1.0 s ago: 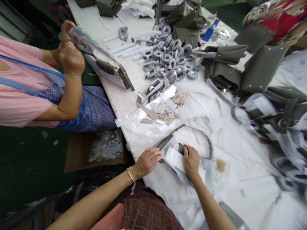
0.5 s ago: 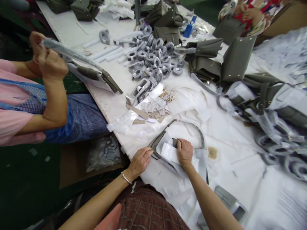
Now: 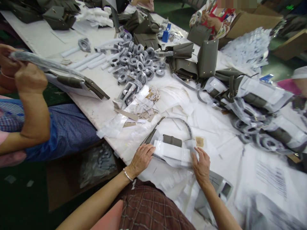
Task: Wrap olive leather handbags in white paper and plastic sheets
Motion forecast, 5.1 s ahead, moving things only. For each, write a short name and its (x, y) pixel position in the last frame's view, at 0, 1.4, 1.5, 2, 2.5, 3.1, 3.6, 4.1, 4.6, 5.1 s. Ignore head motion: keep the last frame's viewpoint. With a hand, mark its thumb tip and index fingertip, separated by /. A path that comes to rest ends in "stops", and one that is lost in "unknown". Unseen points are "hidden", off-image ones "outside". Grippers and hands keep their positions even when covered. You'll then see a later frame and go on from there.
olive leather handbag with white wrapping: (172, 150) (172, 151) (173, 150) (182, 146) (152, 141) (159, 145) (172, 158) (171, 154) (172, 154) (175, 158)
left hand: (152, 156)/(157, 149) (163, 155)/(165, 147) (163, 159)/(165, 150) (170, 149)/(169, 140) (143, 141)/(147, 140) (156, 158)/(154, 156) (162, 174)/(166, 174) (162, 159)/(166, 149) (162, 158)/(166, 149) unknown
right hand: (194, 154)/(195, 148) (195, 155)/(198, 152) (195, 157)/(195, 156) (218, 150)/(210, 144) (168, 156)/(165, 154) (178, 150)/(177, 148) (195, 162)/(192, 162) (178, 159)/(180, 152) (181, 158)/(181, 152) (160, 162)/(160, 150)

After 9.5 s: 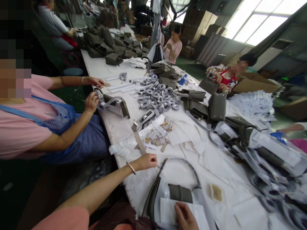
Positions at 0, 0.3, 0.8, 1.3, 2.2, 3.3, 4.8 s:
left hand: (155, 164)/(155, 165) (165, 204)/(166, 202) (163, 188)/(162, 186) (164, 186)/(165, 185) (168, 181)/(170, 173) (165, 183)/(160, 185) (156, 164)/(157, 169)

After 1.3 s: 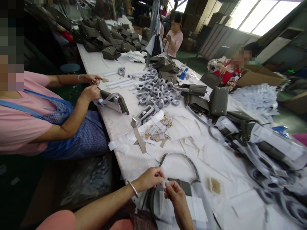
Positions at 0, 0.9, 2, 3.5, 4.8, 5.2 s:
olive leather handbag with white wrapping: (180, 202) (180, 202) (180, 202) (180, 202) (177, 208) (178, 208)
small clear plastic tag on string: (165, 183) (165, 186) (167, 190) (167, 185) (165, 178) (167, 180)
left hand: (163, 181)/(164, 179) (167, 176)/(169, 168) (163, 178)/(159, 180) (155, 159)/(156, 164) (166, 170)/(164, 169) (167, 169)/(165, 168)
right hand: (167, 183)/(166, 187) (165, 177)/(163, 174) (172, 172)/(171, 174) (167, 166)/(168, 168) (166, 167)/(167, 171) (165, 171)/(168, 175)

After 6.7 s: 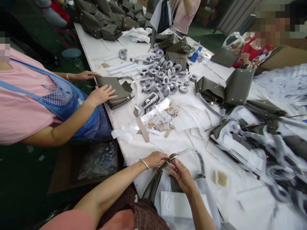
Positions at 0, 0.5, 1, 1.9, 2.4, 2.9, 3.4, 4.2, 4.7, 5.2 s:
olive leather handbag with white wrapping: (178, 201) (178, 200) (178, 201) (178, 201) (179, 198) (178, 198) (178, 198) (177, 192) (163, 187) (174, 184)
small clear plastic tag on string: (169, 168) (167, 172) (169, 175) (169, 171) (169, 163) (172, 161) (180, 173) (175, 158) stops
left hand: (165, 161)/(168, 163) (165, 161)/(167, 164) (166, 162)/(166, 164) (166, 166)/(167, 166) (167, 158)/(167, 161) (172, 164)/(171, 162) (168, 168)/(168, 161) (165, 158)/(170, 154) (173, 152)/(177, 149) (171, 150)/(175, 150)
right hand: (175, 160)/(172, 158) (167, 168)/(168, 169) (169, 169)/(171, 172) (171, 172)/(171, 172) (173, 167)/(171, 168) (176, 160)/(176, 164) (187, 173)/(188, 179) (187, 175)/(184, 174) (178, 185)/(174, 188) (200, 179)/(196, 179)

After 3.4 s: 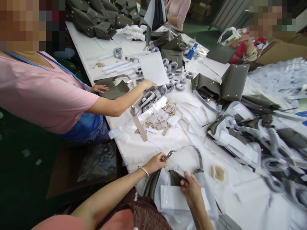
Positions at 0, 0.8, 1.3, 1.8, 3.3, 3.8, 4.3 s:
olive leather handbag with white wrapping: (177, 194) (178, 189) (165, 186) (176, 182) (176, 168) (174, 174) (173, 186)
small clear plastic tag on string: (178, 170) (172, 156) stops
coiled strap wrapped in plastic: hidden hidden hidden (276, 181) (276, 181) (265, 178) (252, 175)
left hand: (167, 165)/(167, 159) (164, 157)/(168, 152) (171, 150)/(175, 146) (169, 148)/(173, 148) (173, 147)/(172, 147) stops
right hand: (185, 170)/(186, 176) (186, 172)/(182, 171) (177, 182)/(173, 185) (198, 175)/(194, 175) (263, 180)/(265, 177) unknown

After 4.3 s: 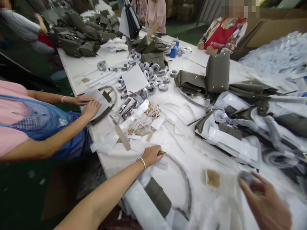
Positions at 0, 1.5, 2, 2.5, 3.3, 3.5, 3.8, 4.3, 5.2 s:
coiled strap wrapped in plastic: (248, 179) (169, 166) (168, 164) (167, 165) (164, 167) (164, 167) (164, 167) (164, 167) hidden
brown and white paper hang tag: hidden (149, 135) (153, 143) (151, 159) (151, 162) (151, 163) (151, 165) (154, 162) (147, 162)
left hand: (161, 155)/(160, 153) (150, 142)/(150, 138) (147, 144)/(145, 148) (146, 162)/(145, 169) (151, 161)/(152, 164) (151, 162)/(153, 163) (152, 161)/(154, 161) (150, 157)/(150, 165) (147, 164)/(146, 172)
right hand: (227, 180)/(235, 171) (172, 163)/(172, 156) (173, 163)/(172, 155) (151, 161)/(153, 153) (144, 173)/(146, 174) (143, 173)/(147, 177) (145, 173)/(148, 177) (151, 171)/(151, 170) (146, 168)/(147, 161)

